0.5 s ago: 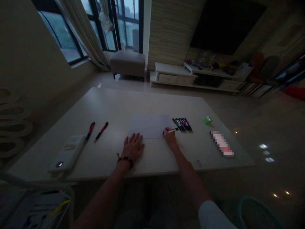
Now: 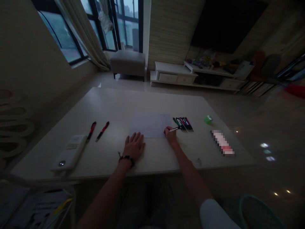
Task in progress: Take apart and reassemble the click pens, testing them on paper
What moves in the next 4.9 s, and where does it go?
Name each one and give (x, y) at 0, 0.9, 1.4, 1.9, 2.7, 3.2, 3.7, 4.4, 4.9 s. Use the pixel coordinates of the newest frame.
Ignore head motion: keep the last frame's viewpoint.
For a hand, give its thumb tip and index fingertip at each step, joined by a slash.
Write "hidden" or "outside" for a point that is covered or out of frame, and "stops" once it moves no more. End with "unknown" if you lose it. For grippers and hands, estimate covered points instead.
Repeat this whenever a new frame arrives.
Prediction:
white and black click pen: (173, 130) (191, 124) stops
red and black click pen: (102, 131) (102, 131) (102, 131) (107, 128) (156, 150) (156, 150) (154, 147) stops
right hand: (166, 129)/(165, 132) (192, 124)/(192, 121) (198, 139)/(197, 136) (192, 147)/(191, 145) (163, 150)/(163, 158) (162, 146)/(161, 156) (159, 148)/(158, 153) (157, 145)/(157, 148) (156, 147)/(157, 148)

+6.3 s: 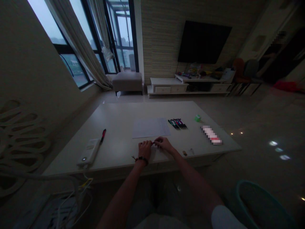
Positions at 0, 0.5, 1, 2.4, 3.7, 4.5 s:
black pen grip section: hidden hidden hidden (156, 142) (163, 139) (160, 141)
right hand: (154, 142)/(155, 143) (153, 141)/(155, 143) (154, 140)/(155, 141) (154, 140)/(155, 143) (165, 138)/(165, 138) (157, 143)/(157, 142)

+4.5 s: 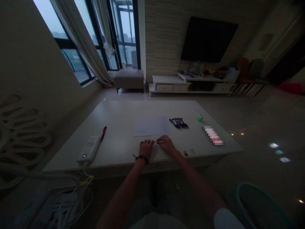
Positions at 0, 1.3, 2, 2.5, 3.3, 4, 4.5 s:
thin pen ink refill: (155, 142) (162, 141) (162, 140) (162, 139) (158, 142) (157, 142) (163, 140)
left hand: (152, 145)/(154, 144) (153, 144)/(154, 144) (122, 150)/(122, 145) (150, 145)/(151, 142) (147, 144)/(150, 142) (147, 144)/(151, 143) (150, 143)/(150, 144)
right hand: (158, 142)/(157, 141) (168, 144)/(167, 143) (187, 146)/(189, 140) (168, 143)/(168, 141) (165, 144)/(162, 143) (164, 144)/(161, 143) (167, 142)/(165, 141)

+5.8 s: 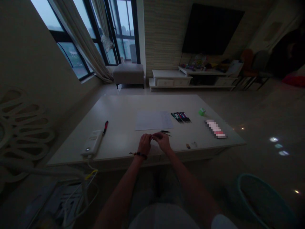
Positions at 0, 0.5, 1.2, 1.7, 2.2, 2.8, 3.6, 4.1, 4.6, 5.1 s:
thin pen ink refill: (168, 135) (168, 135) (166, 134) (163, 135) (158, 139) (156, 138) (157, 135) (156, 135) (156, 137) (157, 134)
right hand: (153, 137)/(153, 136) (152, 136)/(151, 136) (168, 135)/(168, 133) (167, 136)/(165, 135) (163, 139)/(160, 139) (161, 138)/(160, 136) (163, 134)/(162, 133) (162, 133)/(161, 134) (157, 138)/(156, 137) (167, 132)/(167, 132)

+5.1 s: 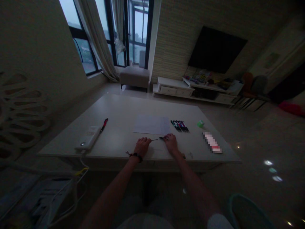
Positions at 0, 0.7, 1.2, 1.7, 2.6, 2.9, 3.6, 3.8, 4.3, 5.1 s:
red and black click pen: (150, 141) (152, 142) (152, 143) (153, 143) (154, 143) (155, 144) (155, 144) (154, 145) (155, 145) (165, 143)
black pen grip section: (162, 137) (160, 142) (154, 143) hidden hidden hidden hidden hidden hidden hidden
left hand: (149, 143)/(151, 143) (151, 144)/(152, 144) (151, 146)/(152, 145) (151, 146)/(152, 145) (152, 145)/(152, 144) (152, 146)/(153, 145) (153, 146)/(153, 145) (153, 147)/(153, 145) (152, 147)/(153, 146) (160, 142)/(163, 145)
right hand: (164, 139)/(164, 139) (161, 142)/(160, 141) (155, 141)/(155, 146) (157, 141)/(157, 149) (158, 140)/(158, 148) (158, 142)/(158, 149) (159, 141)/(159, 150) (159, 141)/(159, 151) (157, 144)/(158, 149) (167, 144)/(166, 141)

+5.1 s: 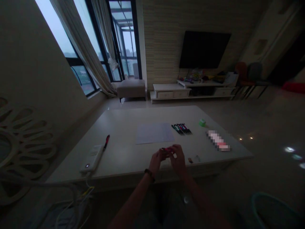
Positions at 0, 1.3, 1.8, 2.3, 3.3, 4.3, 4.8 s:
red and black click pen: (167, 151) (169, 128) (172, 132) (170, 132) hidden (189, 128) (189, 128)
left hand: (162, 150)/(167, 152) (153, 148)/(152, 141) stops
right hand: (170, 151)/(168, 148) (167, 126)/(166, 129) (166, 133)/(166, 135) (166, 134)/(165, 136) unknown

